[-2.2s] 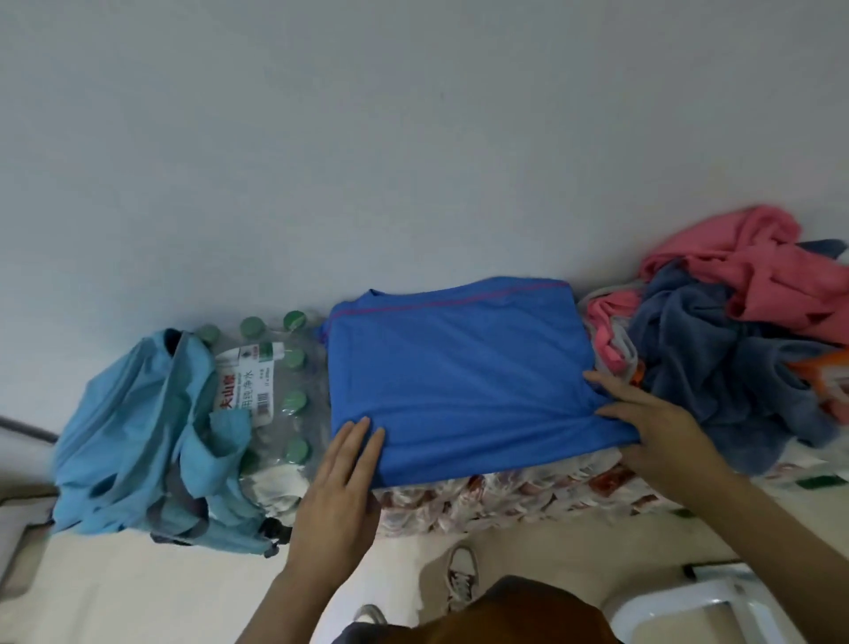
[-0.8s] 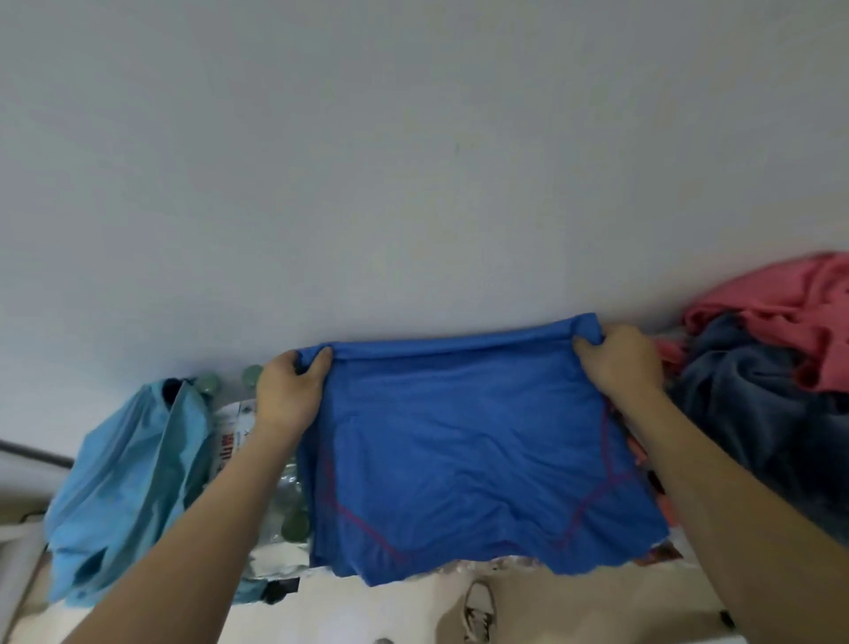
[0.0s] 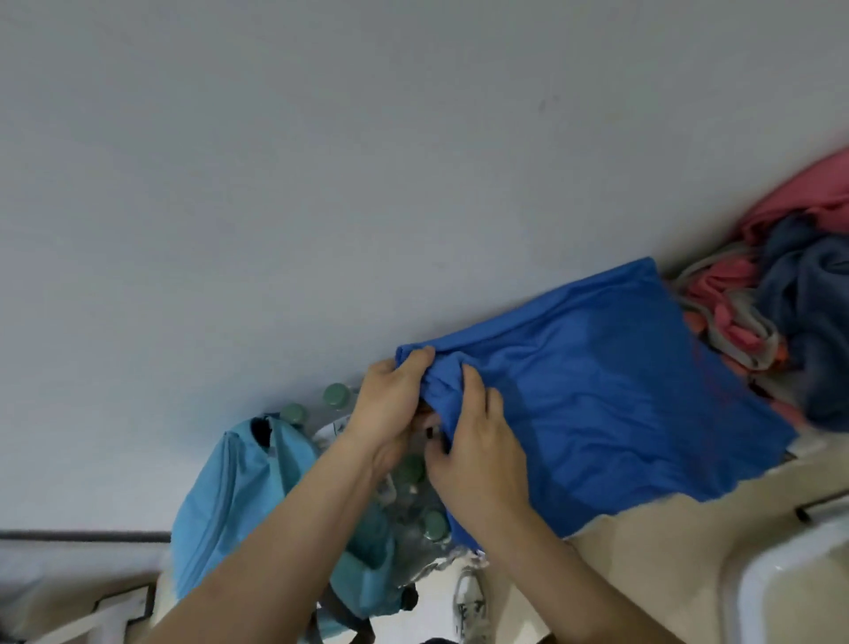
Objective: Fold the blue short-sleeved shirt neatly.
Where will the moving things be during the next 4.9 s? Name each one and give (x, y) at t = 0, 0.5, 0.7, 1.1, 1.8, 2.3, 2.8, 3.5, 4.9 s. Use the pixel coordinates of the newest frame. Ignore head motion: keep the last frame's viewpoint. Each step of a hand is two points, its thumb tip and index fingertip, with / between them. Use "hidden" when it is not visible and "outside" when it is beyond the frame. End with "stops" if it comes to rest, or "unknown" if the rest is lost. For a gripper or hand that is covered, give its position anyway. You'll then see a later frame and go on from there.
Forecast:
blue short-sleeved shirt: (597, 401) (535, 426) (515, 443) (529, 444) (581, 431) (594, 417) (592, 429) (634, 431) (621, 416)
left hand: (430, 351)/(440, 367) (361, 396)/(347, 416) (340, 440)/(331, 426) (413, 508)/(445, 476) (529, 333)/(548, 338) (576, 317)/(591, 329) (575, 341)/(608, 330) (574, 373)/(585, 359) (495, 390)/(483, 380)
right hand: (426, 428)/(465, 358) (483, 535)/(487, 536) (501, 564)/(502, 567) (507, 552)/(501, 568) (707, 481)/(682, 488) (742, 424)/(735, 420) (733, 413)/(730, 393) (741, 417)/(745, 412) (663, 305)/(668, 300)

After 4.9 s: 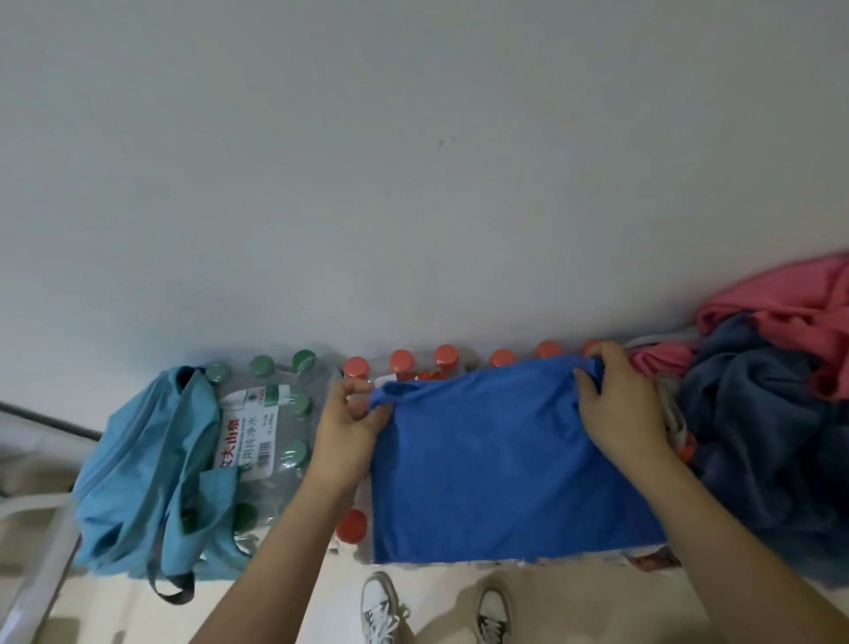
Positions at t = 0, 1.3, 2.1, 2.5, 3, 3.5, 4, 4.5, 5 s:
blue short-sleeved shirt: (497, 465) (405, 440) (419, 444) (352, 475) (364, 468) (379, 461) (380, 453) (368, 450) (388, 498)
left hand: (388, 405)/(378, 392) (304, 464)/(285, 398) (324, 443)/(394, 366) (262, 498)/(257, 475) (340, 384)/(353, 382) (345, 383)/(371, 363) (364, 547)/(402, 477) (384, 536)/(410, 498) (365, 368)/(378, 378)
right hand: (581, 369)/(589, 365) (356, 452)/(368, 402) (373, 456)/(352, 391) (361, 496)/(339, 480) (433, 442)/(431, 435) (455, 436)/(464, 435) (454, 435)/(468, 429) (449, 472)/(445, 426) (432, 397)/(462, 404)

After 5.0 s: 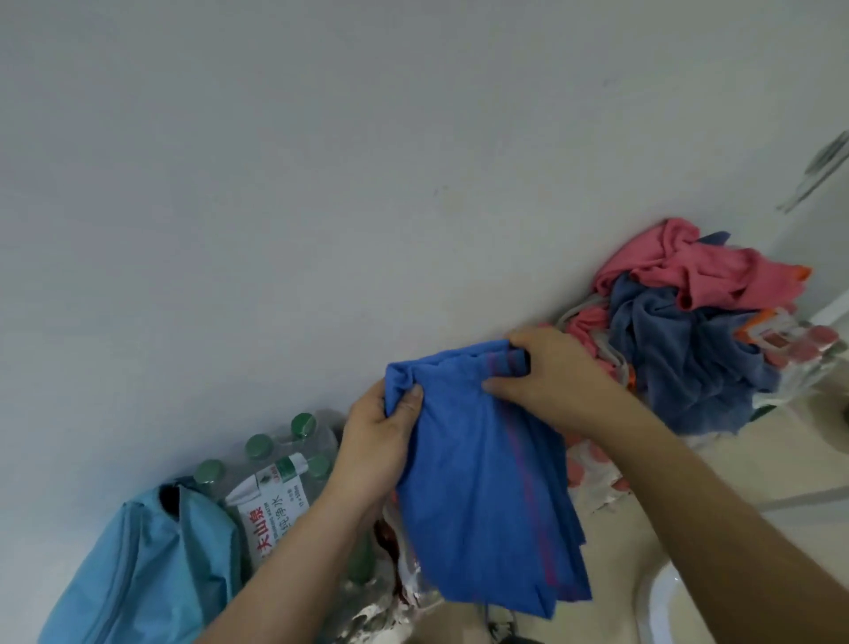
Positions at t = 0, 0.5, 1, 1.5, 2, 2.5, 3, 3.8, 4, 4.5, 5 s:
blue short-sleeved shirt: (484, 475) (439, 462) (425, 447) (417, 435) (430, 455) (422, 461) (422, 466) (423, 468) (401, 415) (426, 459) (415, 479)
left hand: (418, 382)/(432, 386) (432, 483)/(426, 450) (419, 475)/(423, 450) (455, 502)/(449, 468) (439, 502)/(435, 503) (401, 445)/(402, 446) (418, 454)/(411, 436) (425, 458)/(405, 444) (400, 457)/(413, 439) (441, 447)/(415, 440) (399, 487)/(389, 431)
right hand: (484, 382)/(511, 376) (438, 376)/(446, 362) (457, 521)/(443, 452) (455, 475)/(440, 457) (489, 507)/(458, 453) (474, 490)/(431, 396) (446, 436)/(443, 431) (453, 430)/(447, 420) (453, 387)/(436, 380) (451, 430)/(452, 425) (446, 436)/(441, 430)

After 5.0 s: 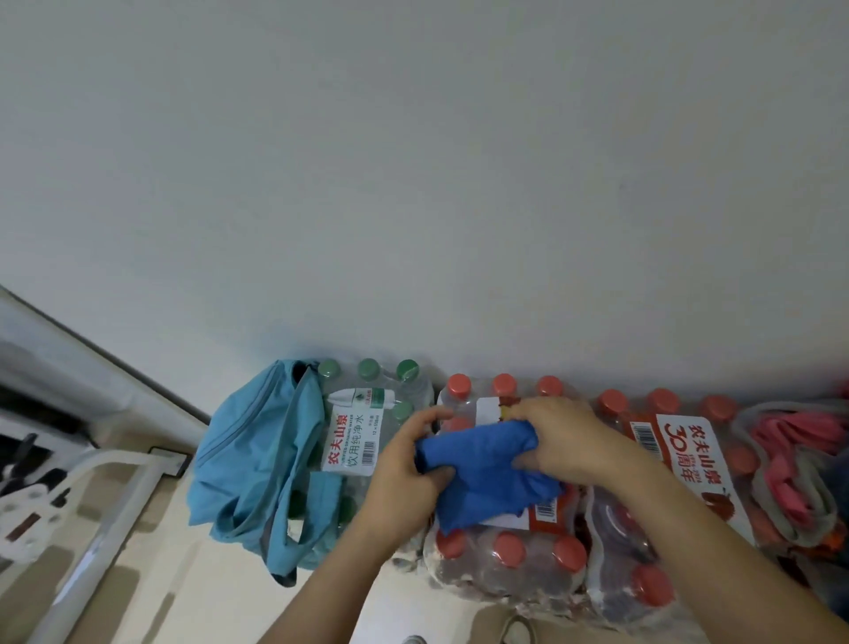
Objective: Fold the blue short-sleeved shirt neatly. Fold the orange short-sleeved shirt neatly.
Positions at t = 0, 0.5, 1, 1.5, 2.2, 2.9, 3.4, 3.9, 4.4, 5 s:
blue short-sleeved shirt: (487, 473) (391, 392) (393, 384) (392, 383) (363, 367) stops
left hand: (445, 471)/(459, 416) (324, 375)/(329, 356) (331, 390)/(331, 354) (333, 417)/(350, 398) (618, 457)/(651, 457) outside outside outside outside outside
right hand: (519, 454)/(516, 445) (402, 376)/(417, 345) (362, 445)/(372, 403) (361, 420)/(378, 382) (784, 551)/(777, 498) outside outside outside outside outside

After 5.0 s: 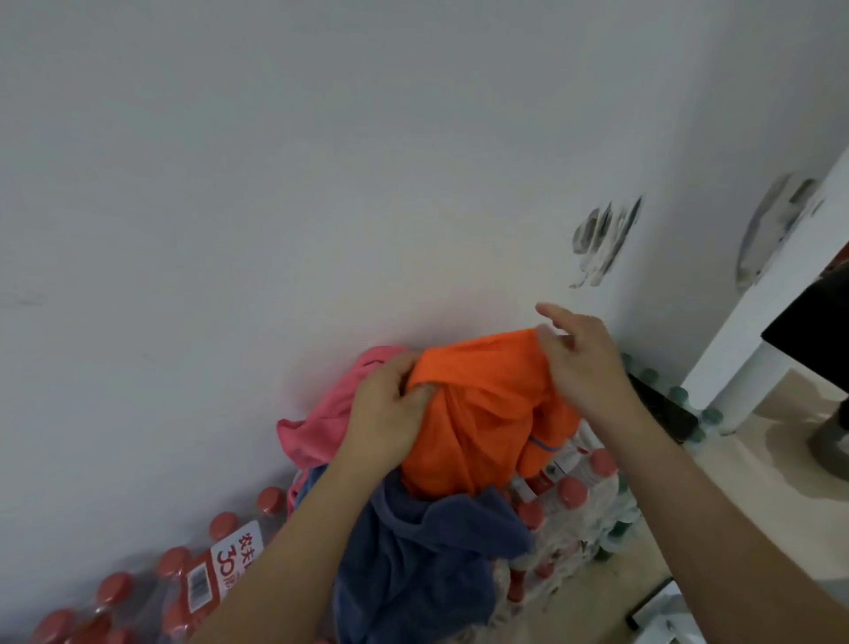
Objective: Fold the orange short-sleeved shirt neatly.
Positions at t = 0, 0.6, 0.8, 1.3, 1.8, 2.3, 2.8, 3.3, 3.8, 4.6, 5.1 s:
orange short-sleeved shirt: (484, 412) (426, 375) (376, 453) outside outside hidden outside hidden hidden hidden outside
left hand: (431, 377)/(442, 369) (341, 279)/(383, 285) (248, 421)/(258, 425) outside outside unknown
right hand: (536, 318)/(533, 302) (533, 318)/(515, 321) (505, 266)/(479, 278) outside outside outside unknown

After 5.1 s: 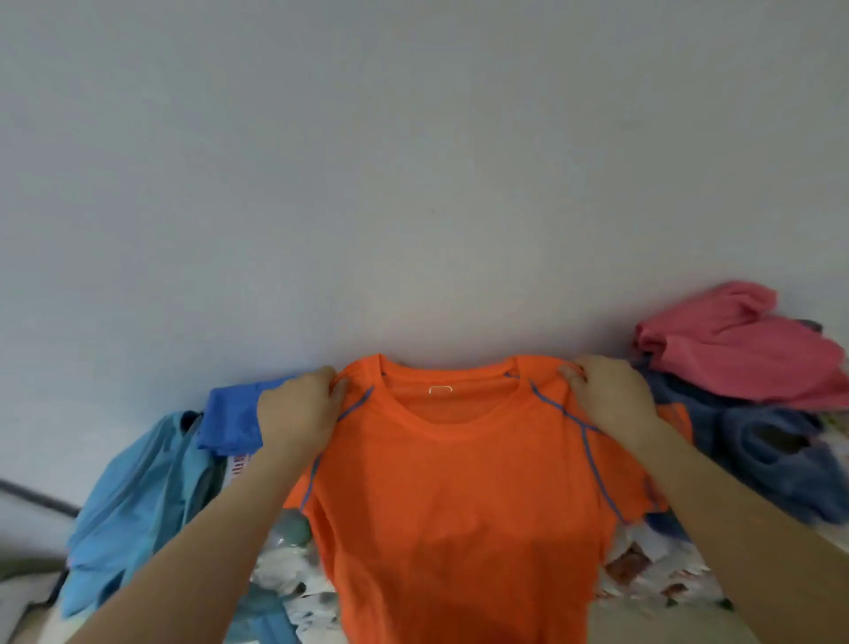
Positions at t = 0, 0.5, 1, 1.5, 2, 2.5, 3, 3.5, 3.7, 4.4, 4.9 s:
orange short-sleeved shirt: (464, 498) (463, 467) (462, 471) (436, 464) (441, 466) (444, 465) (437, 463) (442, 461) (435, 463) (444, 477) (441, 471)
left hand: (344, 373)/(327, 391) (402, 400)/(401, 386) (424, 411)/(411, 374) (509, 457)/(515, 415) (563, 446)/(560, 407) (569, 441)/(563, 395) (568, 445)/(568, 389) (564, 408)/(556, 384) (522, 405)/(528, 377) (538, 385)/(559, 374) (495, 423)/(530, 409)
right hand: (563, 363)/(573, 369) (550, 359)/(566, 367) (500, 425)/(507, 393) (580, 405)/(568, 384) (630, 406)/(649, 374) (642, 394)/(641, 395) (602, 382)/(616, 365) (561, 369)/(555, 357) (565, 456)/(595, 389) (571, 490)/(553, 477) (571, 493)/(550, 464)

